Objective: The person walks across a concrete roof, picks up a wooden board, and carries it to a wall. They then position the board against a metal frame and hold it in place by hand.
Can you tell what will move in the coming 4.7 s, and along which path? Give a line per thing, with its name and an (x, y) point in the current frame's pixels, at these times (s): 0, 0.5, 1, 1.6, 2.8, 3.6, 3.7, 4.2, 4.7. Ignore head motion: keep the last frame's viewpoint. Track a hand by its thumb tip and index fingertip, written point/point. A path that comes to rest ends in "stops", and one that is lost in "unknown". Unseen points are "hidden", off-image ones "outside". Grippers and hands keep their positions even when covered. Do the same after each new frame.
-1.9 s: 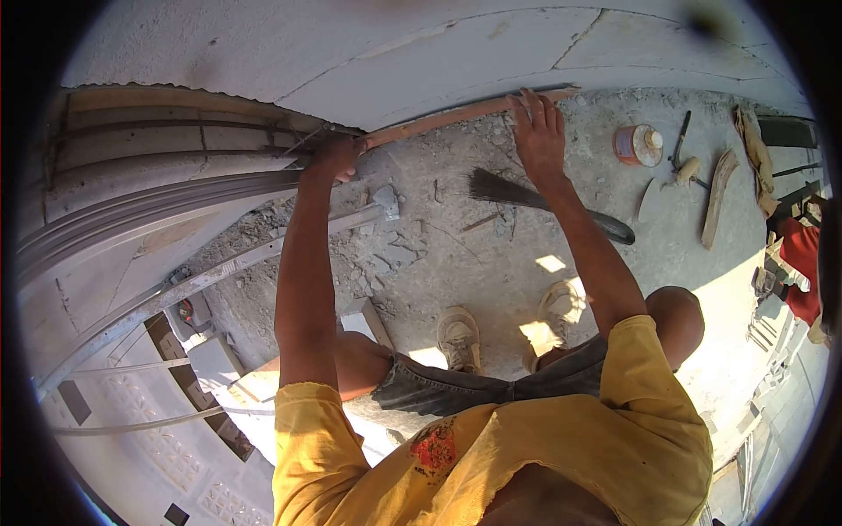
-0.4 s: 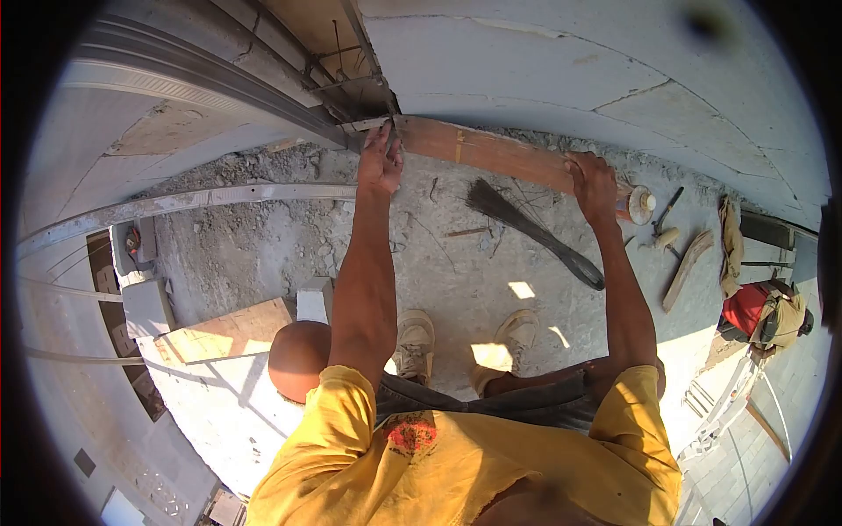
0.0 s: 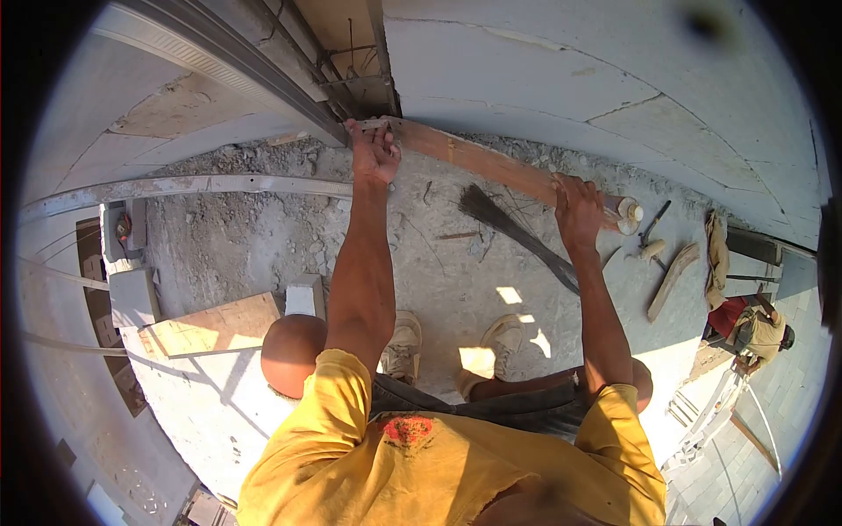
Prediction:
reddish-brown wooden board: (489, 163) (496, 157) (500, 151) (472, 145) (478, 131) (461, 132) (461, 134) (457, 130) (452, 125)
left hand: (347, 119)/(376, 119) (374, 123)/(380, 117) (373, 124)/(378, 117) (343, 129)/(369, 125) (354, 121)/(365, 117) (377, 137)/(366, 130) (385, 137)/(371, 127) (391, 145)/(375, 135) (420, 119)/(395, 122)
right hand: (562, 188)/(560, 176) (593, 191)/(586, 178) (594, 190)/(583, 169) (556, 176)/(547, 160) (559, 151)/(550, 137) (542, 146)/(532, 133) (541, 149)/(531, 136) (530, 143)/(523, 132) (526, 134)/(521, 125)

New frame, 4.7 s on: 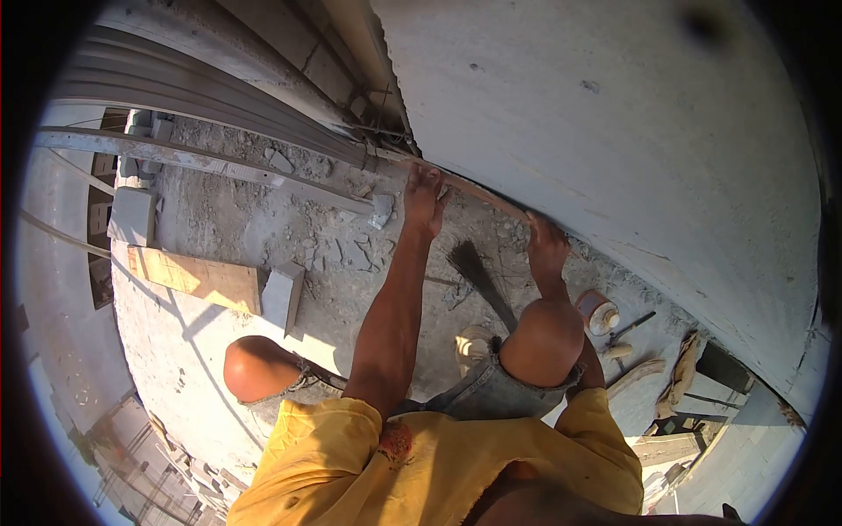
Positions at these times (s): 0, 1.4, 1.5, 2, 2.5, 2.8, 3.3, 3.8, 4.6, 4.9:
reddish-brown wooden board: (467, 187) (470, 192) (470, 192) (476, 223) (499, 256) (463, 261) (443, 297) (434, 301) (436, 265) (443, 272)
left hand: (439, 172)/(418, 161) (417, 166)/(415, 165) (419, 167)/(414, 165) (417, 191)/(407, 183) (410, 213)/(400, 209) (387, 228)/(395, 223) (393, 252)/(393, 246) (387, 238)/(391, 238) (347, 228)/(357, 232) (377, 228)/(382, 230)
right hand: (534, 220)/(532, 210) (551, 243)/(552, 242) (550, 239)/(553, 238) (543, 262)/(551, 253) (589, 322)/(584, 304) (561, 311)/(555, 292) (419, 247)/(406, 220) (413, 245)/(411, 235) (561, 291)/(554, 271) (442, 243)/(422, 201)

